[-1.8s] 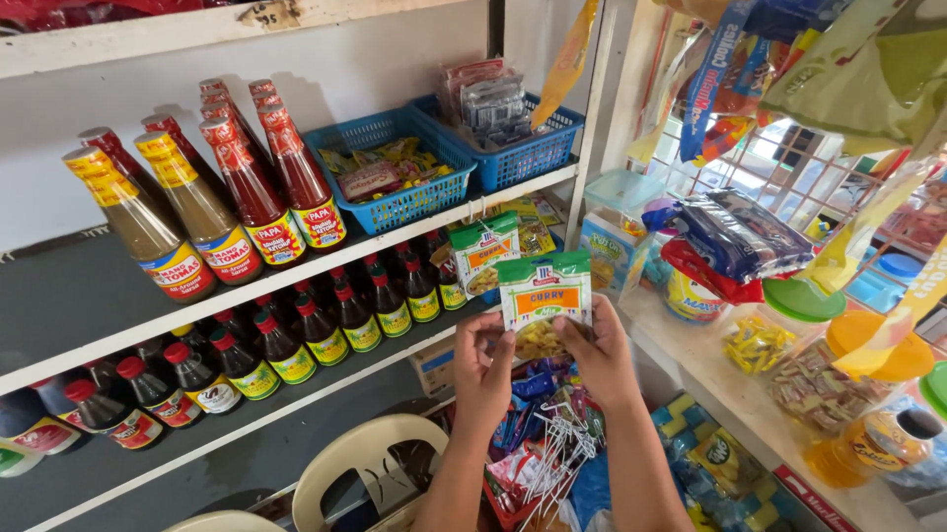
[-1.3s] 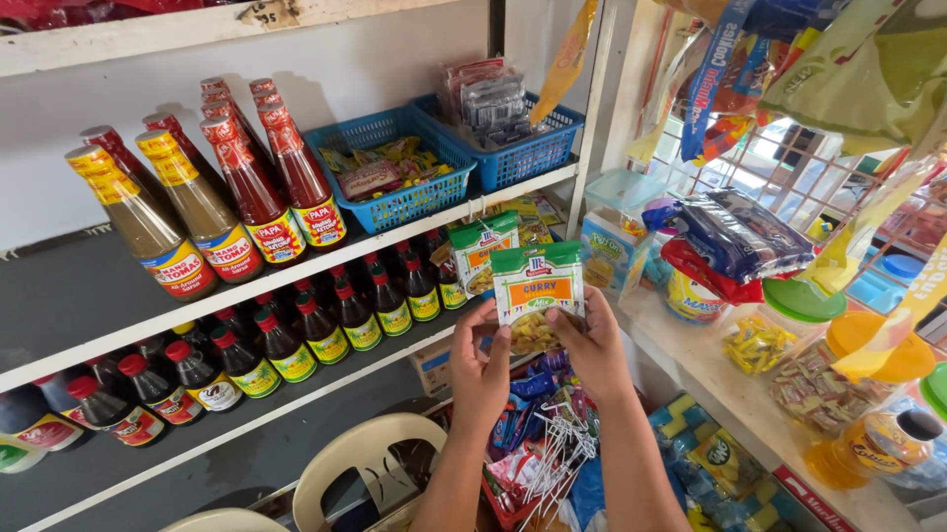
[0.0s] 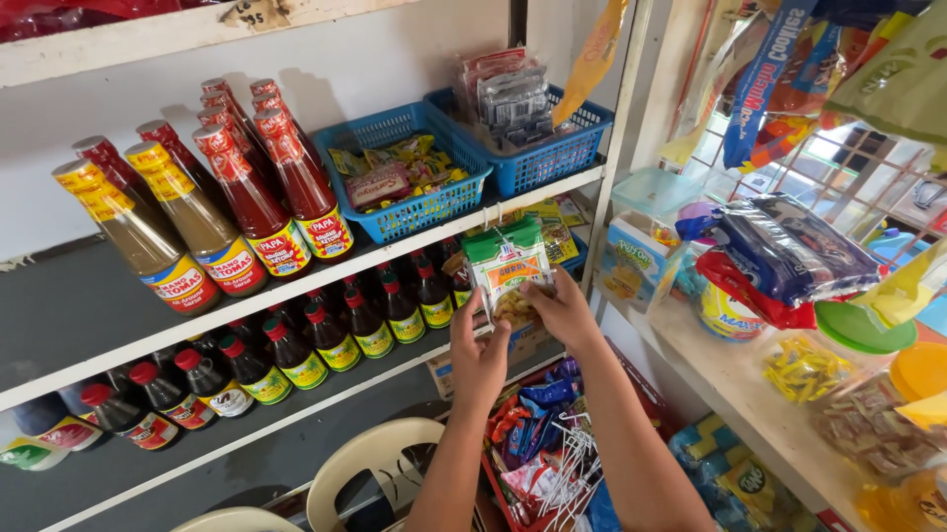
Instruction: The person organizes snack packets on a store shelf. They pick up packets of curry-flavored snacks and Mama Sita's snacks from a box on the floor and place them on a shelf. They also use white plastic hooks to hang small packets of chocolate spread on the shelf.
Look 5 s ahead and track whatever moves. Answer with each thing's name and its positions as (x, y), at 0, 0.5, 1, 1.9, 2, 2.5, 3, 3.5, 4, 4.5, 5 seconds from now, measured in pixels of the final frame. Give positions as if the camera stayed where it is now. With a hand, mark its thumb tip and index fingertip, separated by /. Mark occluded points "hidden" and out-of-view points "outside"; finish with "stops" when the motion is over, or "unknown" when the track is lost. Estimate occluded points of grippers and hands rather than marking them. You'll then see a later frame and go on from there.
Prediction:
left hand: (504, 323)/(479, 291) (506, 329)/(494, 302) (482, 424)/(485, 406) outside outside outside outside outside outside outside outside
right hand: (523, 283)/(528, 277) (521, 286)/(538, 280) (491, 388)/(491, 382) outside outside outside outside outside outside outside outside/(425, 523)

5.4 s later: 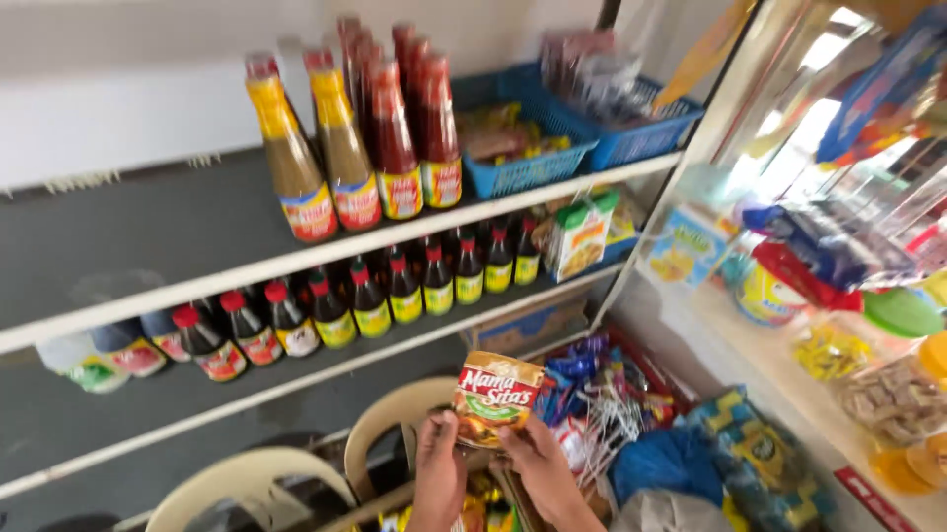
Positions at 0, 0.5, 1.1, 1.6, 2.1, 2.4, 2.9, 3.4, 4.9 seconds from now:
Mama Sita's packet: (496, 399) (556, 288) (569, 94) (543, 117) (549, 116) (578, 135) (578, 135) hidden hidden
left hand: (447, 418)/(454, 421) (519, 321)/(521, 324) (552, 107)/(539, 100) (544, 133)/(531, 127) (542, 129)/(532, 134) (598, 178)/(599, 154) (508, 485)/(495, 485) outside outside
right hand: (504, 431)/(499, 414) (597, 336)/(615, 291) (604, 127)/(594, 93) (590, 126)/(581, 102) (598, 137)/(586, 125) (638, 130)/(625, 114) (610, 430)/(547, 416) (398, 512)/(384, 509) outside

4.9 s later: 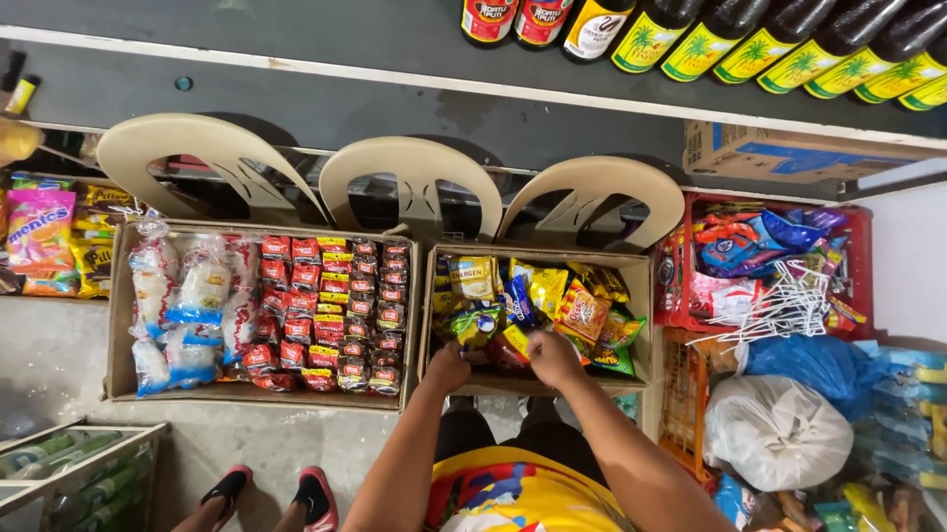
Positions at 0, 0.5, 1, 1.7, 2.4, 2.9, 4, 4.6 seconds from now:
white display hook: hidden hidden hidden hidden hidden hidden (854, 315) (860, 343)
red Nescafe packet: (511, 346) (509, 318) (503, 325) (500, 336) (496, 319) stops
left hand: (464, 357)/(461, 343) (479, 334)/(457, 317) (466, 343)/(462, 337) (464, 368)/(455, 361) (557, 331)/(554, 322) (699, 349)/(683, 346) (820, 348)/(823, 337) (818, 348)/(819, 338)
right hand: (533, 348)/(530, 346) (530, 358)/(532, 319) (526, 357)/(527, 321) (519, 380)/(532, 344) (589, 349)/(581, 348) (709, 364)/(700, 364) (833, 332)/(825, 331) (885, 348)/(877, 350)

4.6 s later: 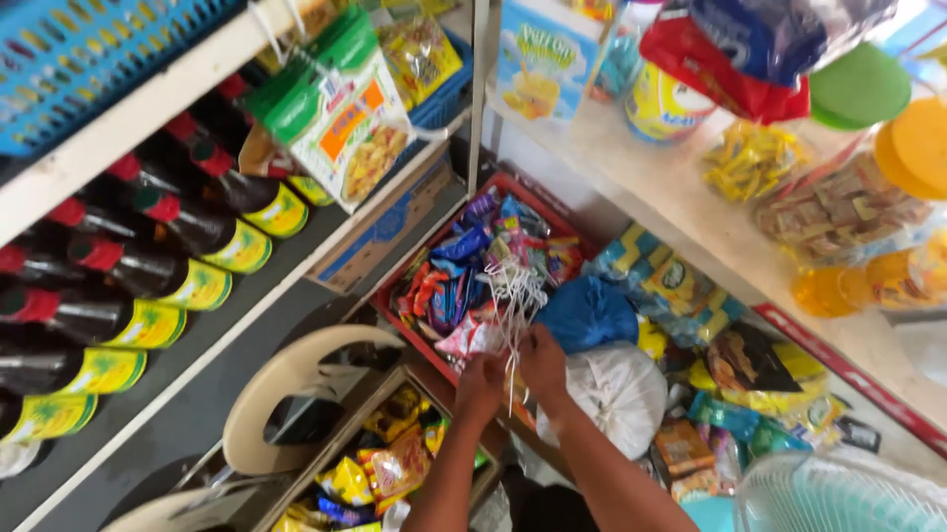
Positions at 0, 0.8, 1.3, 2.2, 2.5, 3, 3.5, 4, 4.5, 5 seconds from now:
white display hook: (515, 340) (511, 341) (508, 364) (340, 405) (203, 331) (129, 276) (91, 312) (99, 302) (100, 312) (241, 327)
left hand: (499, 371)/(495, 361) (497, 360)/(492, 356) (489, 372)/(488, 369) (288, 368)/(312, 350) (128, 310)/(169, 297) (77, 273)/(117, 271) (82, 270)/(127, 262) (70, 279)/(113, 263) (75, 277)/(115, 270) (234, 298)/(256, 289)
right hand: (523, 332)/(526, 335) (530, 339)/(523, 339) (516, 358)/(507, 354) (312, 412)/(310, 422) (166, 391)/(169, 406) (98, 346)/(104, 375) outside (95, 503)/outside (83, 492)/(13, 497) (204, 513)/(177, 504)

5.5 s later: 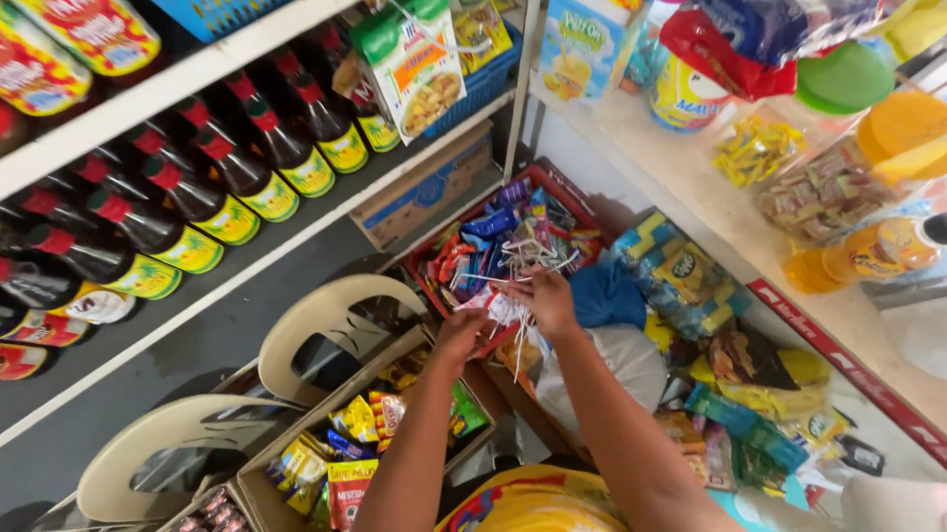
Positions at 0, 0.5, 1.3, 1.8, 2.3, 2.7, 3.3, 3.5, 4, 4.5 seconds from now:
white display hook: (493, 279) (484, 284) (456, 289) (457, 301) stops
white display hook: (521, 337) (515, 332) (500, 360) (457, 357) (397, 352) (288, 385) (210, 456) (192, 452) outside outside
left hand: (483, 317)/(486, 313) (522, 368)/(522, 358) (503, 394)/(496, 391) (477, 404)/(466, 402) (402, 395)/(404, 394) (326, 427)/(323, 412) (180, 458)/(203, 439) (145, 479)/(184, 445) outside outside
right hand: (535, 269)/(525, 272) (518, 260)/(508, 256) (477, 291)/(476, 285) (487, 317)/(489, 312) (402, 327)/(398, 325) (310, 348)/(316, 348) (289, 375)/(272, 369) (273, 381)/(271, 367) (227, 414)/(216, 408) (194, 459)/(231, 432)

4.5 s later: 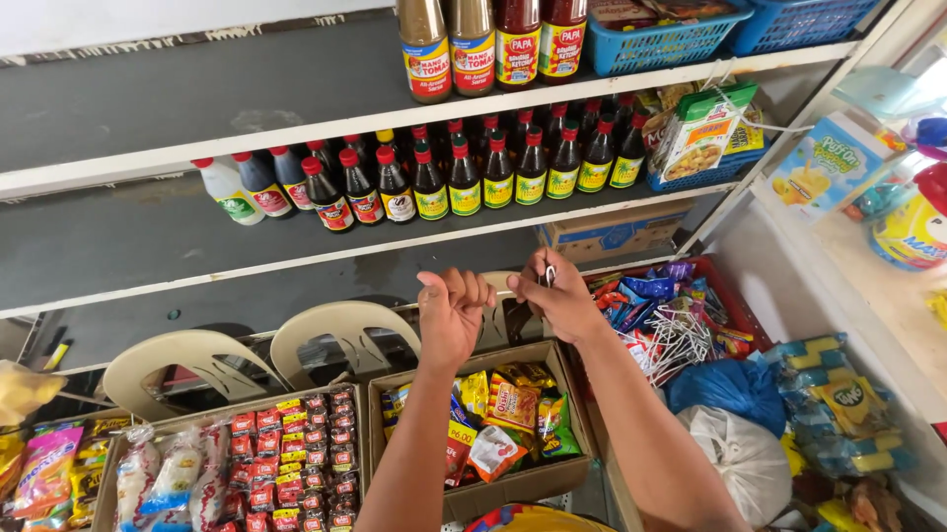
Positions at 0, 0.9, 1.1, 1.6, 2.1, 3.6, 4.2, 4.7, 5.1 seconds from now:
white display hook: (513, 287) (508, 271) (512, 278) (510, 284) (540, 280) (627, 125) (617, 106) (616, 109) (622, 95)
left hand: (418, 276)/(450, 303) (411, 289)/(472, 279) (409, 287)/(467, 263) (427, 280)/(475, 296) (486, 302)/(491, 320) (635, 135)/(647, 149) (624, 117)/(634, 127) (622, 119)/(633, 125) (614, 114)/(640, 141)
right hand: (512, 279)/(538, 275) (562, 224)/(544, 239) (570, 225)/(544, 256) (521, 266)/(538, 266) (544, 268)/(555, 258) (632, 83)/(615, 101) (619, 84)/(606, 101) (618, 82)/(602, 100) (628, 97)/(615, 117)

